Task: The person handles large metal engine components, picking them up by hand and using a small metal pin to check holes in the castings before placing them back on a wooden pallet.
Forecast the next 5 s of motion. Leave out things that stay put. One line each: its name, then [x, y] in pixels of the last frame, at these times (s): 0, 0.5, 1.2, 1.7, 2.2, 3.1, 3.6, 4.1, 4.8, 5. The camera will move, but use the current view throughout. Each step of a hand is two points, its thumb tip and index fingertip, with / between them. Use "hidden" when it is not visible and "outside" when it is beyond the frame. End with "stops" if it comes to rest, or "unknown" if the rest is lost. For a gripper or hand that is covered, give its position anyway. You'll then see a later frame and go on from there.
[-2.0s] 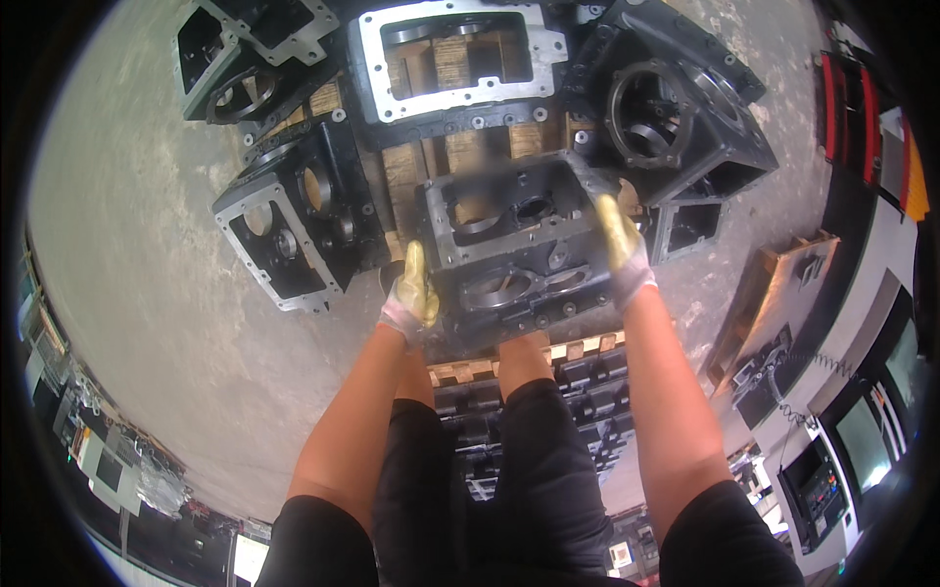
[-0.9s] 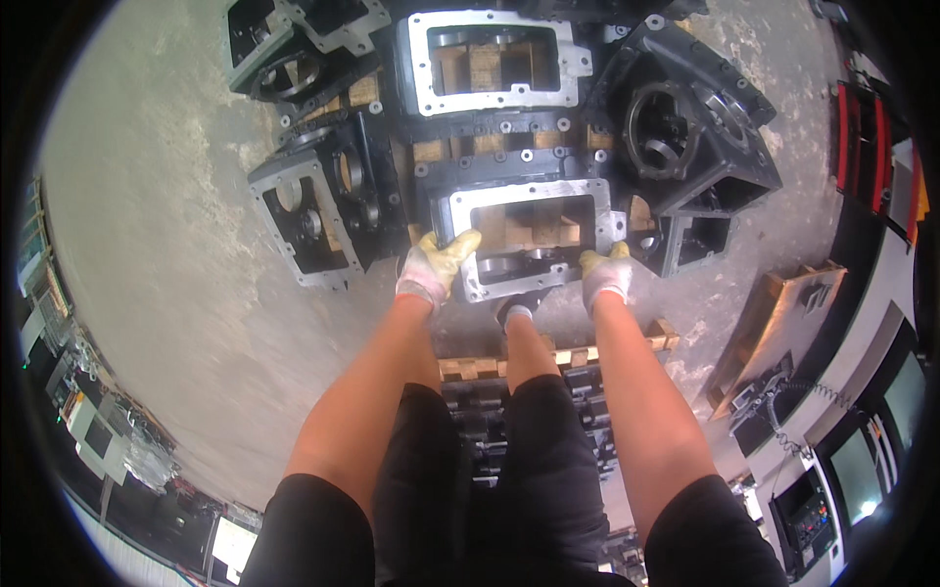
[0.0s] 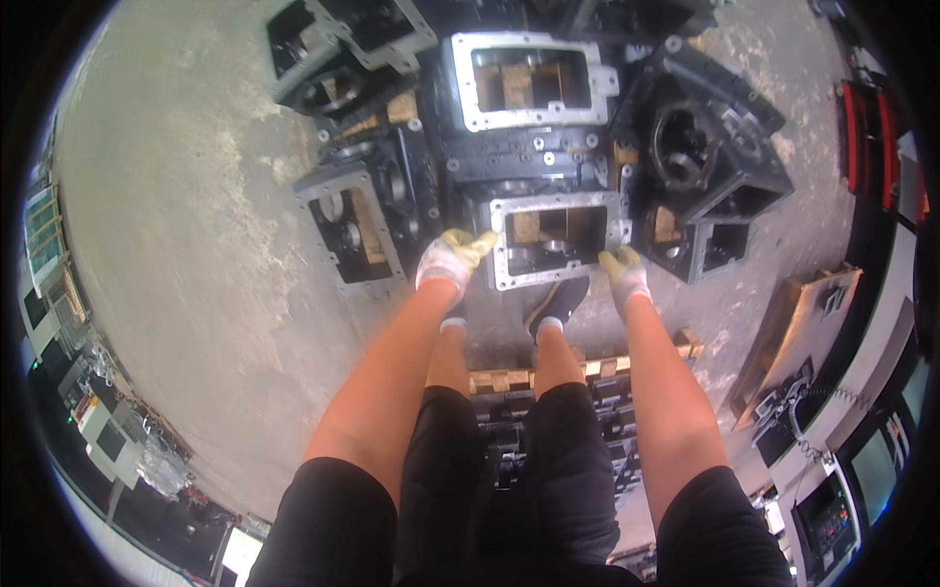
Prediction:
dark cast metal gearbox housing: [540, 223] [551, 205] [551, 205] [551, 205] [551, 205] hidden hidden hidden hidden hidden
left hand: [501, 240]/[471, 239] [274, 426]/[273, 419] [174, 575]/[172, 570] unknown
right hand: [611, 259]/[624, 250] [659, 398]/[666, 386] unknown

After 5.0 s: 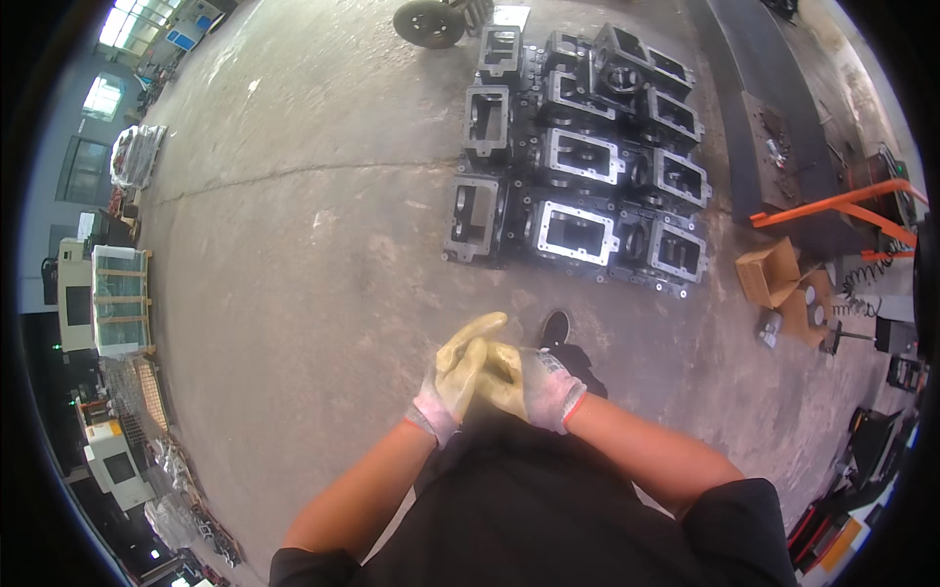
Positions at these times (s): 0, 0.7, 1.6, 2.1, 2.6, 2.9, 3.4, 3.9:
dark cast metal gearbox housing: [479, 219] [479, 219] [470, 200] [451, 194] [445, 207] [469, 209] [456, 199] [438, 215]
small metal pin: hidden [508, 261] [516, 243] hidden hidden hidden hidden [473, 214]
left hand: [487, 340]/[499, 322] [463, 236]/[455, 232] [492, 210]/[493, 204] [438, 207]/[447, 205] [429, 204]/[436, 205] [447, 191]/[453, 200] [435, 172]/[442, 185] [416, 171]/[425, 190]
right hand: [477, 380]/[475, 367] [497, 259]/[493, 264] [511, 244]/[505, 247] [512, 209]/[508, 215] [493, 219]/[486, 218] [510, 231]/[505, 230] [489, 206]/[482, 211] [468, 211]/[465, 216]

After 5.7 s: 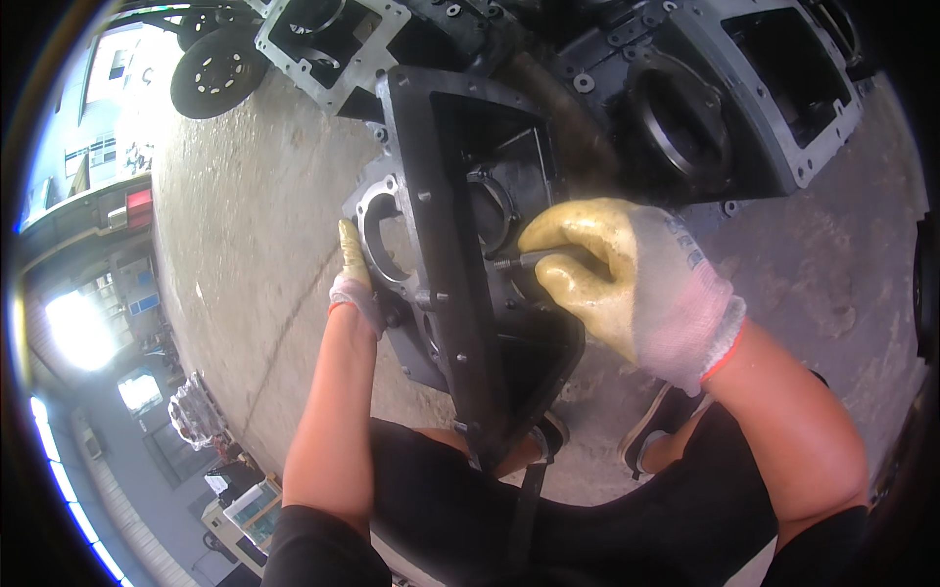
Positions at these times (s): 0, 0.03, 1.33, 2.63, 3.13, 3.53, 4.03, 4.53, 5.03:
small metal pin: [526, 260] [524, 260] [598, 260] [604, 217] [596, 216] [594, 207] [573, 200] stops
left hand: [339, 218]/[395, 219] [338, 217]/[394, 217] [333, 221]/[384, 223] [352, 234]/[383, 234] [358, 247]/[381, 243] [349, 225]/[383, 225] [338, 223]/[377, 221] [330, 216]/[374, 210] [339, 223]/[396, 222]
right hand: [554, 268]/[543, 248] [559, 267]/[547, 246] [623, 265]/[616, 251] [637, 221]/[627, 209] [619, 216]/[615, 216] [613, 211]/[606, 205] [594, 203]/[586, 199] [589, 186]/[590, 213] [581, 189]/[589, 215]

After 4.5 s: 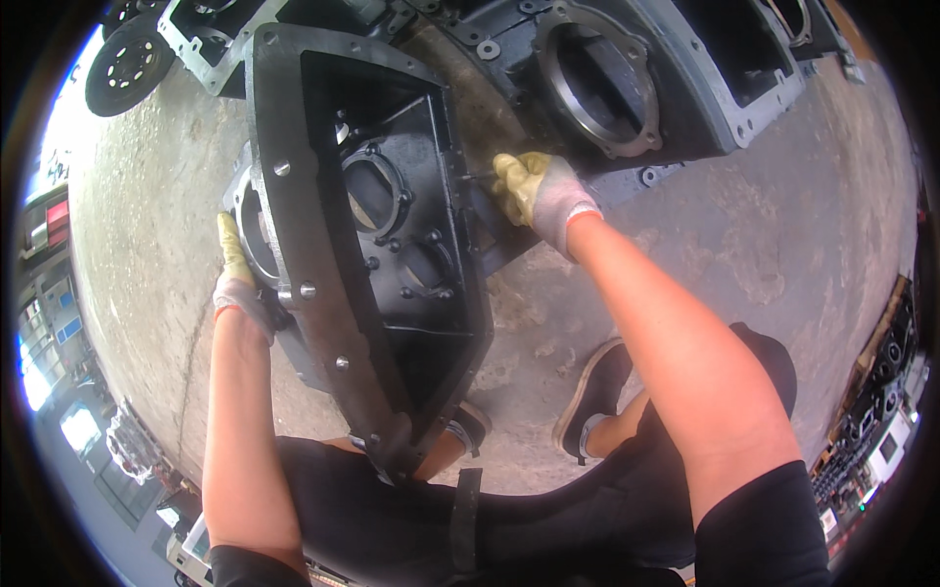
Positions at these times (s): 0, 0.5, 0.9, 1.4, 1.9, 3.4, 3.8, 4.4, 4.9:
dark cast metal gearbox housing: [363, 247] [363, 243] [383, 261] [379, 228] [381, 229] [367, 242] stops
left hand: [221, 209]/[268, 199] [229, 215]/[290, 211] [252, 214]/[299, 234] [256, 206]/[303, 233] [253, 206]/[300, 234] [246, 213]/[296, 247] [228, 226]/[282, 243] [229, 210]/[289, 204] [228, 206]/[289, 207]
right hand: [496, 160]/[497, 189] [487, 164]/[496, 191] [492, 177]/[496, 200] [498, 192]/[499, 171] [503, 205]/[493, 179] [510, 182]/[515, 167] [504, 155]/[496, 157] [502, 168]/[492, 167] [504, 158]/[513, 163]

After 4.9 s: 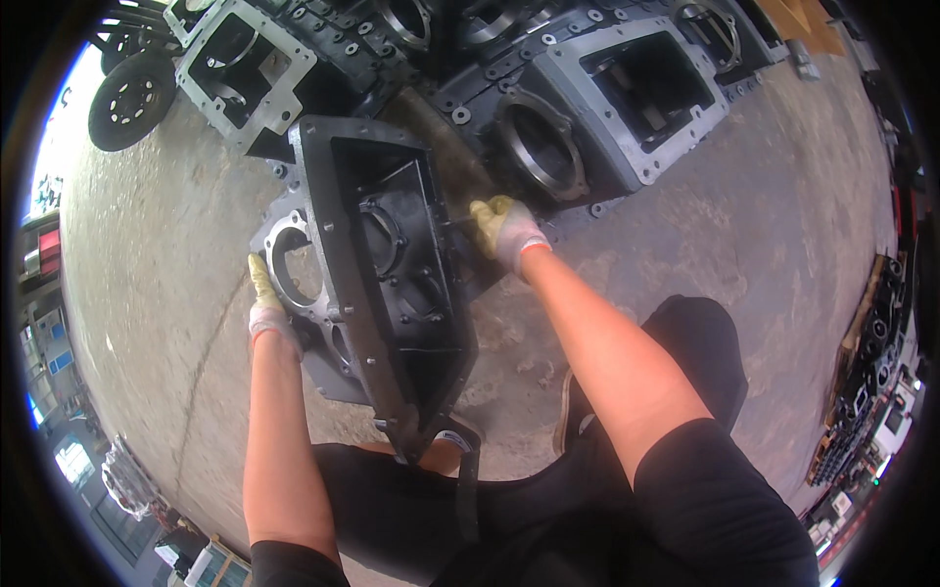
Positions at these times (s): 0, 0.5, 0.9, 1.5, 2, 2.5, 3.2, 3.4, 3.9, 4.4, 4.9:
small metal pin: [461, 222] [459, 225] [455, 225] [452, 226] [451, 226] [450, 226] [456, 225] [453, 224] [460, 223] [466, 221] [468, 239]
right hand: [476, 207]/[484, 210] [473, 214]/[478, 223] [466, 216]/[475, 226] [459, 208]/[467, 234] [460, 217]/[465, 234] [458, 211]/[465, 240] [461, 208]/[469, 232] [460, 211]/[469, 229] [468, 217]/[475, 221] [477, 222]/[477, 220] [488, 245]/[480, 228]

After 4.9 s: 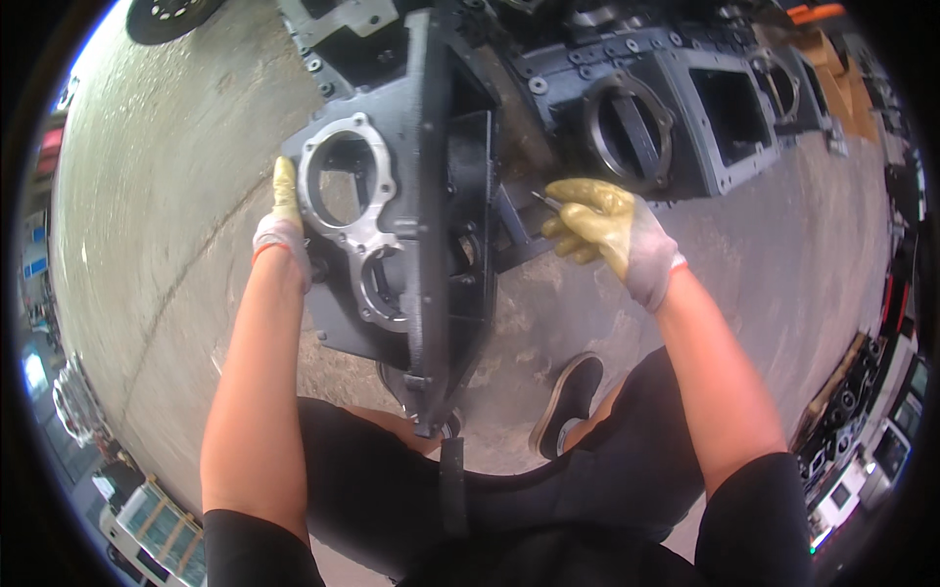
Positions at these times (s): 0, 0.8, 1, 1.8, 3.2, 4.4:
dark cast metal gearbox housing: [399, 227] [402, 223] [400, 224] [397, 221] [405, 218] [487, 233]
small metal pin: [546, 201] [599, 189] [596, 183] [605, 182] hidden hidden
left hand: [286, 160]/[329, 193] [285, 150]/[336, 154] [286, 149]/[338, 156] [282, 144]/[331, 168] [291, 157]/[346, 181] [418, 203]/[406, 243]
right hand: [572, 211]/[556, 195] [606, 223]/[579, 205] [596, 206]/[576, 201] [590, 200]/[581, 216] [542, 268]/[516, 264] [607, 236]/[629, 229]

